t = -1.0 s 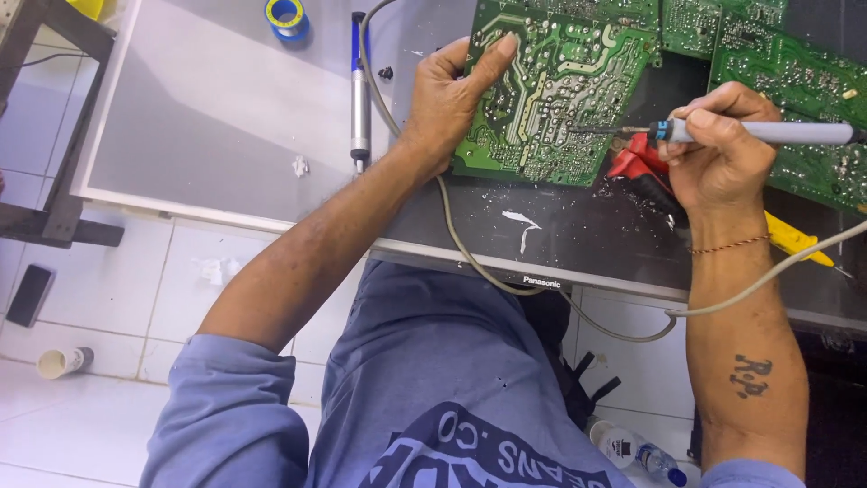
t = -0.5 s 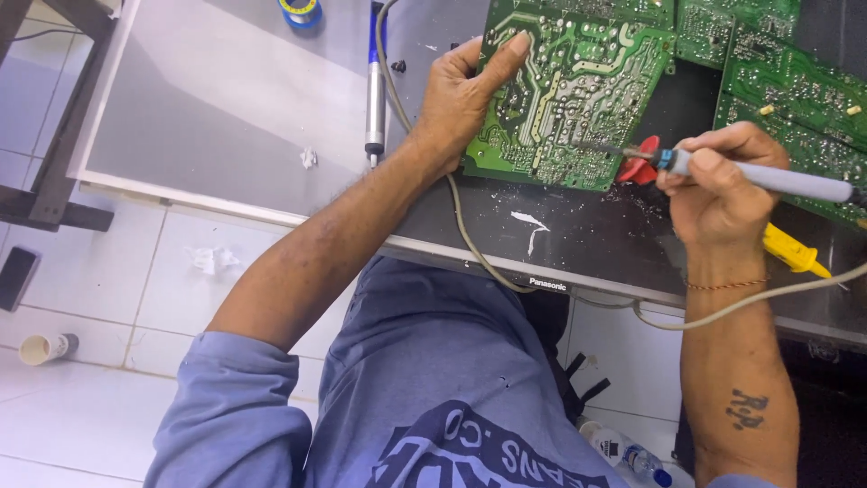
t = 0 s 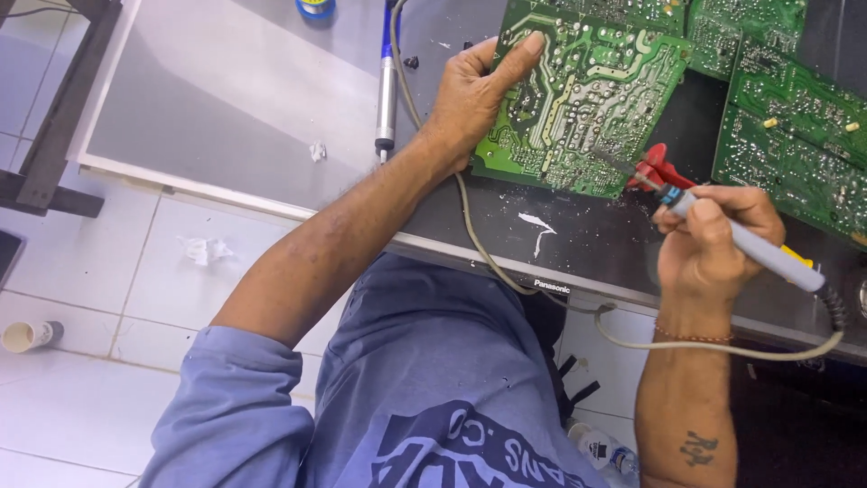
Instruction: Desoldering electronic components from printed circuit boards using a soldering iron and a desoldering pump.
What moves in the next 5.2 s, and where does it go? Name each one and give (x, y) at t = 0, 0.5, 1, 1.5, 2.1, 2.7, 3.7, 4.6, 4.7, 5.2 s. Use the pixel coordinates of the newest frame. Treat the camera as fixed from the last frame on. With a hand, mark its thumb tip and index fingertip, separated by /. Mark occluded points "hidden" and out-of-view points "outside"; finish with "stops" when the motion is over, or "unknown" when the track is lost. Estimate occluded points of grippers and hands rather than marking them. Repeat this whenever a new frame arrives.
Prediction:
green circuit board with pale traces: (578, 99) (580, 119) (581, 126) (581, 126) (581, 125) (580, 126) (580, 126) (572, 126) (569, 127) (560, 132)
gray-handled soldering iron: (718, 226) (698, 251) (681, 250) (679, 248) (674, 249) (677, 243) stops
left hand: (532, 48)/(542, 59) (550, 62)/(556, 73) (558, 73)/(553, 94) (557, 75)/(550, 95) (557, 74)/(557, 88) (556, 76)/(559, 86) (554, 77)/(559, 87) (550, 77)/(546, 98) (547, 77)/(542, 99) (537, 94)/(501, 40)
right hand: (700, 202)/(701, 198) (684, 225)/(683, 226) (664, 225)/(665, 223) (661, 222)/(662, 219) (651, 227)/(658, 221) (659, 218)/(661, 219) stops

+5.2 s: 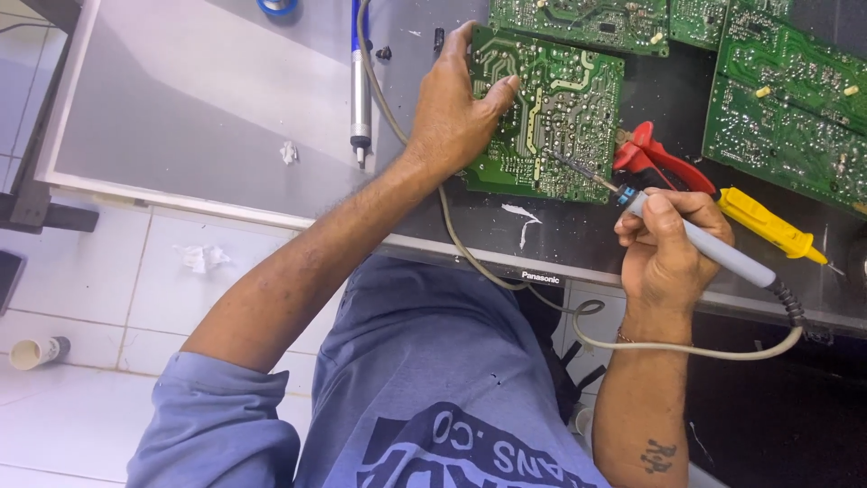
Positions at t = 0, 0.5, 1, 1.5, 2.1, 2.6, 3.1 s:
gray-handled soldering iron: (671, 224) (668, 223) (668, 223) (667, 222) (691, 261) (700, 281) (703, 280)
left hand: (515, 78)/(476, 24) (519, 89)/(461, 21) (511, 127)/(459, 46) (508, 136)/(460, 53) (828, 172)/(839, 180) (789, 231)/(792, 246) (769, 233)/(772, 243)
right hand: (654, 198)/(654, 206) (649, 196)/(651, 204) (648, 199)/(648, 203) (646, 199)/(647, 200) (661, 233)/(658, 229) (669, 243)/(672, 259) (663, 243)/(668, 251)

